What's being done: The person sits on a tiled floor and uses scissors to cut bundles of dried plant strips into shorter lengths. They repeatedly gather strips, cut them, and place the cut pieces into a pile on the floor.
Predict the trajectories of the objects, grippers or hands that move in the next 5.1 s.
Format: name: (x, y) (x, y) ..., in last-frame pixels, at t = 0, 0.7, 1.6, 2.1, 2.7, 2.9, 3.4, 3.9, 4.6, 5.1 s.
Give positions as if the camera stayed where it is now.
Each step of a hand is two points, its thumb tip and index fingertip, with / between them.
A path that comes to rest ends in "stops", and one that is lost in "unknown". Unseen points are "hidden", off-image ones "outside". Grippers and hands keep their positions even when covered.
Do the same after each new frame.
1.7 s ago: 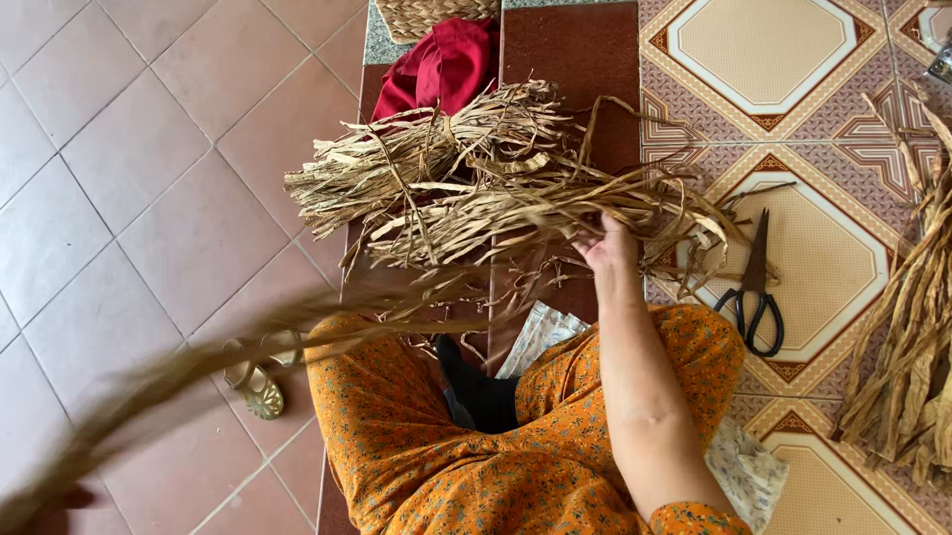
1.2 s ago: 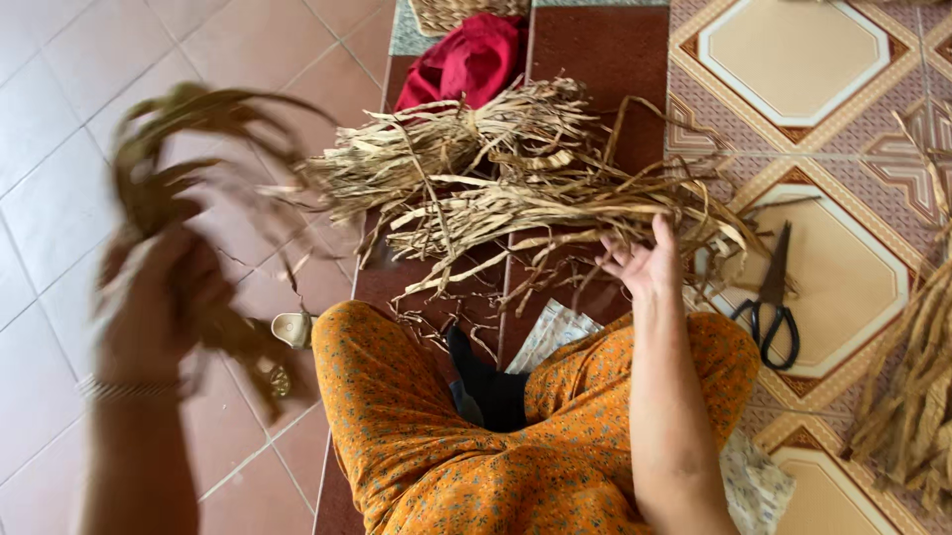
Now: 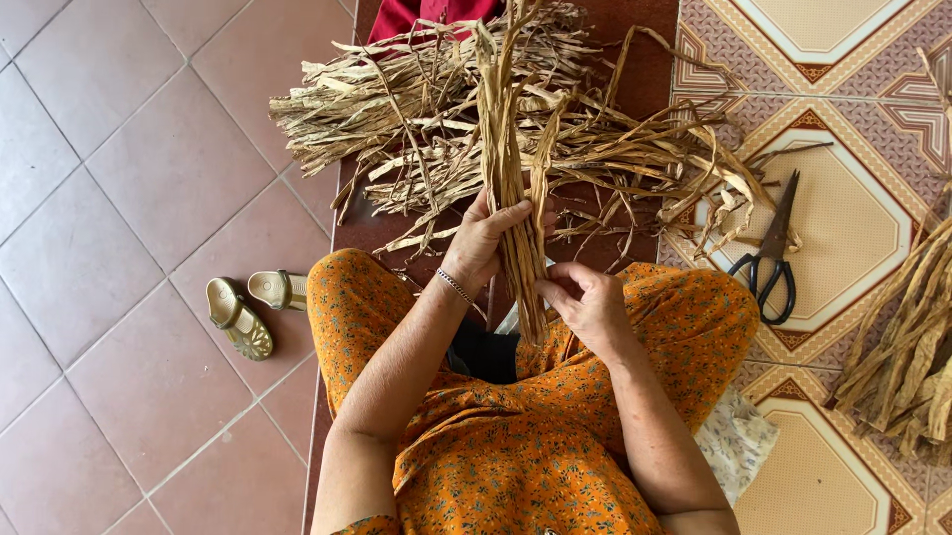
handful of long dried plant strips: (506, 178) (502, 181) (518, 171) (490, 177) (492, 178) (488, 176) (476, 195) (458, 233) (503, 213) (508, 220)
left hand: (525, 204)/(526, 184) (517, 192)/(512, 166) (520, 200)/(534, 188) (525, 245)/(530, 232) (554, 253)/(547, 245) (548, 259)/(543, 255) (495, 297)/(489, 306) (401, 407)/(388, 410) (353, 383)/(330, 371) (340, 381)/(330, 377)
right hand: (545, 287)/(545, 280) (563, 300)/(559, 302) (564, 280)/(549, 286) (542, 288)/(548, 265) (609, 266)/(563, 254) (607, 265)/(560, 256) (515, 251)/(472, 248) (451, 177)/(452, 182) (685, 94)/(736, 96) (767, 112)/(772, 118)

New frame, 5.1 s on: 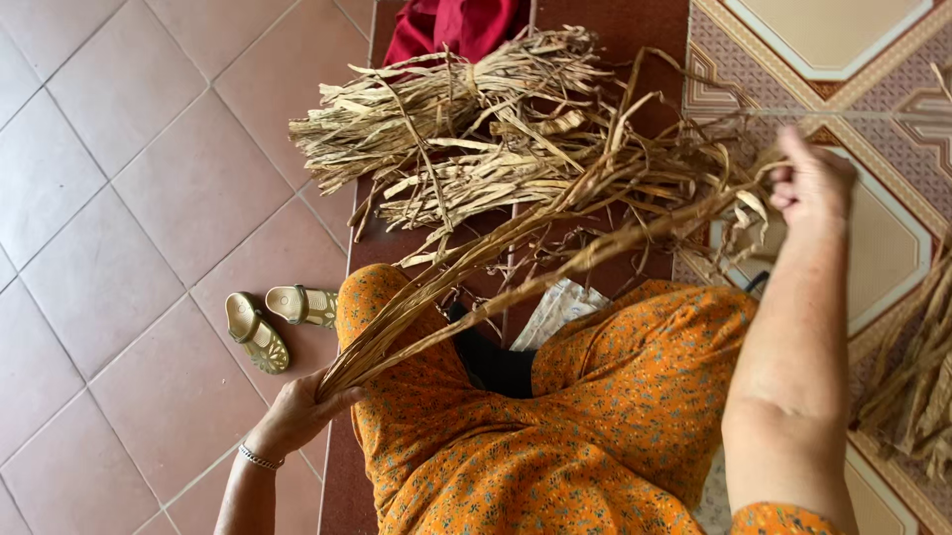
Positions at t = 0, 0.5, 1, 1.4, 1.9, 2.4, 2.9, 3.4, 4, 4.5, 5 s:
black-handled scissors: (759, 281) (759, 281) (759, 281) (759, 281) (759, 281) (759, 281) (759, 281) (759, 281) (759, 281) (791, 268) (841, 277)
handful of long dried plant strips: (528, 238) (481, 252) (516, 263) (522, 264) (513, 257) (477, 226) (424, 203) (374, 178) (446, 188) (425, 170) (441, 193)
left hand: (359, 394)/(349, 390) (360, 384)/(366, 387) (336, 420)/(318, 389) (303, 404)/(292, 391) (335, 409)/(302, 337) (474, 247)/(465, 213) (430, 227)/(426, 224) (365, 179)/(388, 200) (441, 203)/(449, 211) (421, 178)/(434, 191) (445, 204)/(449, 210)
right hand: (790, 135)/(795, 141) (515, 325)/(489, 312) (546, 211)/(530, 212) (561, 204)/(543, 221) (570, 178)/(548, 203) (532, 189)/(500, 182) (442, 348)/(448, 340) (560, 238)/(564, 246) (749, 268)/(758, 267) (735, 297)/(787, 290) (772, 288)/(769, 254)

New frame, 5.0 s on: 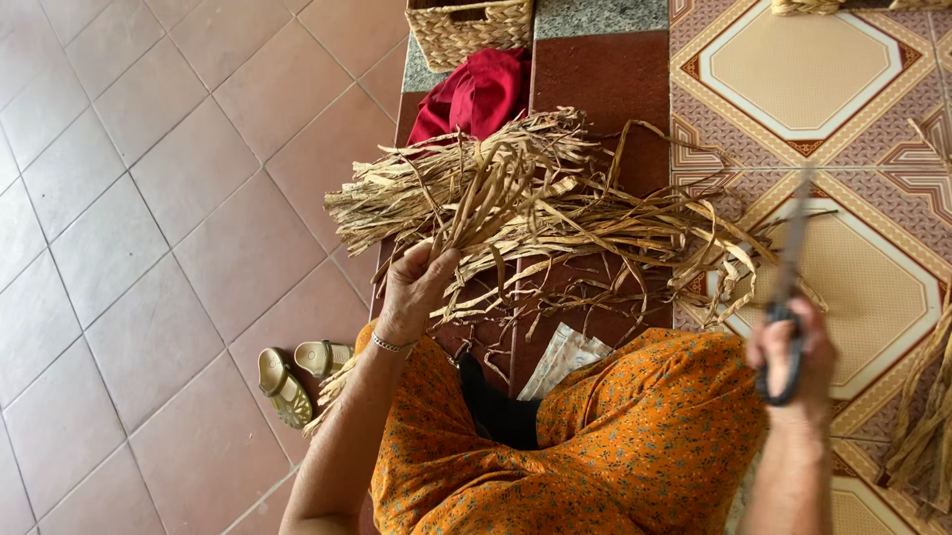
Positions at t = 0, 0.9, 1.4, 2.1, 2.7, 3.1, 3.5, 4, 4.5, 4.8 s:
black-handled scissors: (784, 305) (637, 297) (596, 311) (633, 325) (560, 312) (563, 321) (588, 277) (577, 336) (548, 322) (555, 332)
handful of long dried plant strips: (446, 245) (453, 253) (461, 279) (423, 256) (424, 265) (414, 265) (419, 293) (413, 287) (435, 301) (419, 292)
left hand: (450, 254)/(454, 260) (457, 267)/(462, 265) (476, 297)/(481, 282) (414, 259)/(429, 265) (404, 264)/(408, 291) (390, 264)/(405, 290) (403, 284)/(401, 326) (399, 278)/(414, 309) (422, 287)/(418, 328) (402, 284)/(419, 313)
right hand: (772, 325)/(770, 292) (640, 311)/(609, 284) (638, 325)/(556, 305) (649, 357)/(597, 312) (578, 325)/(527, 311) (591, 334)/(531, 310) (609, 288)/(557, 275) (594, 375)/(553, 324) (548, 353)/(536, 329) (555, 372)/(541, 326)

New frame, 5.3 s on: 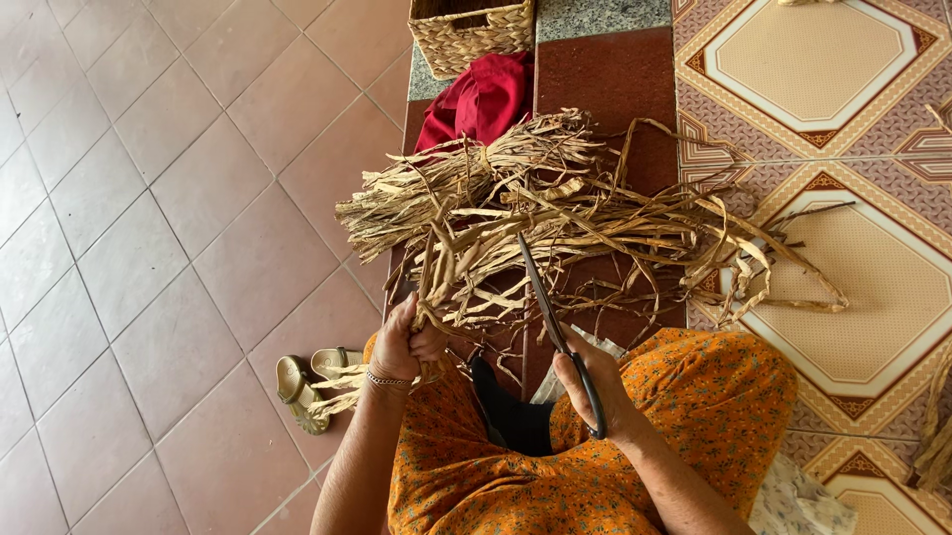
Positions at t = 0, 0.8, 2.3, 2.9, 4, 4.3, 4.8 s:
black-handled scissors: (556, 333) (591, 353) (589, 279) (616, 295) stops
handful of long dried plant strips: (424, 302) (406, 265) (364, 243) (464, 155) outside outside outside
left hand: (408, 293)/(434, 315) (385, 266)/(413, 275) (347, 260)/(375, 270) (476, 174)/(490, 167) outside (764, 260)/(773, 231) (606, 249)/(620, 242)
right hand: (562, 360)/(553, 322) (613, 369)/(562, 352) (583, 307)/(608, 272) (443, 365)/(478, 232) (908, 414)/outside (925, 421)/outside (884, 430)/outside

